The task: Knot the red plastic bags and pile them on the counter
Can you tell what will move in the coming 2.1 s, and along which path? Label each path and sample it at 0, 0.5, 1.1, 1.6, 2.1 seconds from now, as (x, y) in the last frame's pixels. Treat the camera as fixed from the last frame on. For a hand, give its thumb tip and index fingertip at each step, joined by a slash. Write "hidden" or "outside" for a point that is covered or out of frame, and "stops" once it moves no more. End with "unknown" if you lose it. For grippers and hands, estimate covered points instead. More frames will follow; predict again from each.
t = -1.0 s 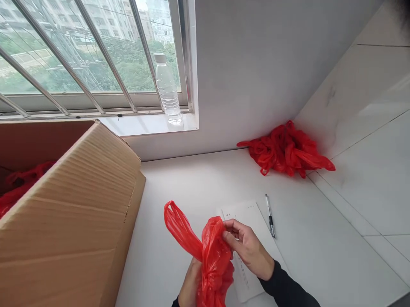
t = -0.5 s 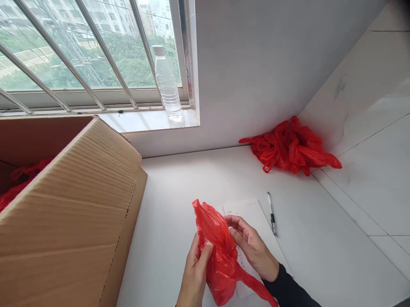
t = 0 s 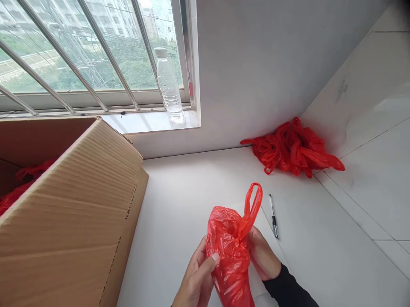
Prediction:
left hand: (217, 250)/(221, 226) (217, 247)/(216, 225) (221, 252)/(220, 231) (224, 249)/(232, 248) (227, 254)/(230, 243)
right hand: (241, 223)/(227, 223) (234, 234)/(225, 240) (240, 234)/(228, 235) (240, 233)/(229, 226) (244, 227)/(233, 222)

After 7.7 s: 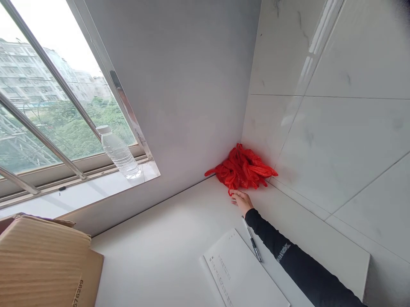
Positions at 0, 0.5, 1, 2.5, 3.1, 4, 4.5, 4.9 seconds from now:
red plastic bag: (227, 177) (215, 212) (206, 291) outside outside outside outside outside
right hand: (231, 191)/(230, 191) (226, 224)/(218, 218) outside (221, 296)/(219, 304) (221, 294)/(216, 292) outside/(211, 306) (219, 306)/(213, 301) outside/(212, 291)

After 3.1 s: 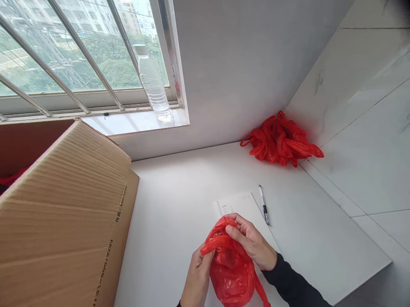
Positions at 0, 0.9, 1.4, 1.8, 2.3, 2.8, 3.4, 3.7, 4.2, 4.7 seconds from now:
red plastic bag: (231, 263) (226, 259) (225, 256) (221, 255) (221, 248) (215, 238) (216, 234) (213, 231) (211, 233) (222, 248)
left hand: (217, 245)/(226, 244) (217, 239)/(221, 236) (210, 239)/(212, 225) (215, 241)/(214, 227) (218, 248)/(213, 225) (211, 245)/(201, 220) (212, 247)/(199, 219) (210, 242)/(198, 218) (195, 232)/(195, 218) (205, 240)/(212, 227)
right hand: (229, 227)/(223, 224) (225, 235)/(218, 231) (225, 233)/(220, 229) (226, 238)/(219, 222) (228, 233)/(223, 222) (226, 244)/(219, 229) (224, 245)/(218, 228) (224, 261)/(213, 228) (219, 256)/(217, 251) (224, 235)/(227, 240)

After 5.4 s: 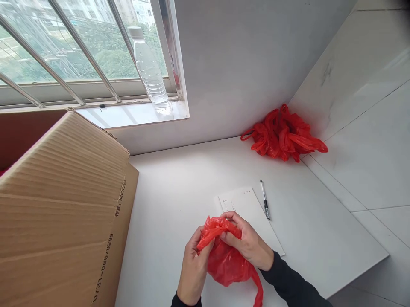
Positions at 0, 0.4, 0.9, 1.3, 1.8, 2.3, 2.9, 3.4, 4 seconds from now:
red plastic bag: (226, 253) (224, 253) (221, 250) (228, 245) (223, 235) (223, 241) (222, 247) (224, 228) (226, 235)
left hand: (216, 234)/(219, 225) (208, 229)/(215, 221) (215, 237)/(211, 221) (222, 241)/(222, 224) (221, 242)/(214, 218) (218, 238)/(213, 216) (212, 231)/(211, 218) (214, 238)/(211, 226) (215, 257)/(222, 230)
right hand: (222, 233)/(220, 224) (227, 223)/(220, 225) (223, 232)/(218, 229) (231, 218)/(225, 217) (230, 224)/(228, 218) (231, 223)/(227, 218) (228, 227)/(228, 225) (230, 221)/(223, 210) (227, 213)/(224, 215)

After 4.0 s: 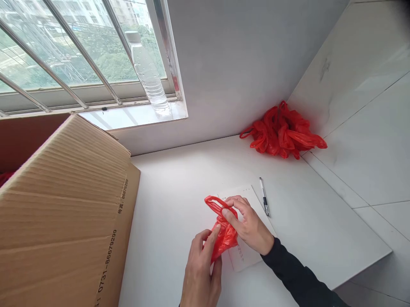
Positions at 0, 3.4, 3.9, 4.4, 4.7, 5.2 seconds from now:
red plastic bag: hidden hidden (258, 136) (226, 187) (217, 223) (223, 236)
right hand: (225, 209)/(223, 212) (257, 169)/(254, 168) (254, 140)/(252, 142) (260, 199)/(244, 190) (244, 212)/(235, 213) (231, 208)/(223, 201)

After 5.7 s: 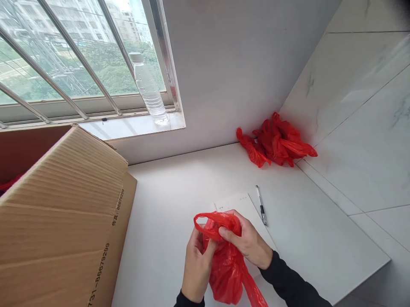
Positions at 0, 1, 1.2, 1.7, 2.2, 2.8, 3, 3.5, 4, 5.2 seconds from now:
red plastic bag: (225, 258) (225, 260) (224, 262) (220, 263) (224, 259) (226, 249) (222, 251) (225, 247) (228, 239) hidden
left hand: (219, 233)/(215, 225) (214, 232)/(220, 225) (215, 232)/(218, 226) (213, 233)/(216, 233) (220, 244)/(220, 231) (222, 251)/(223, 235) (216, 245)/(218, 232) (226, 248)/(221, 232) (227, 256)/(228, 244) unknown
right hand: (223, 227)/(221, 224) (230, 216)/(220, 217) (227, 221)/(220, 221) (227, 222)/(218, 220) (230, 218)/(222, 213) (236, 212)/(229, 210) (226, 230)/(222, 217) (229, 224)/(226, 216) (234, 218)/(230, 208) unknown

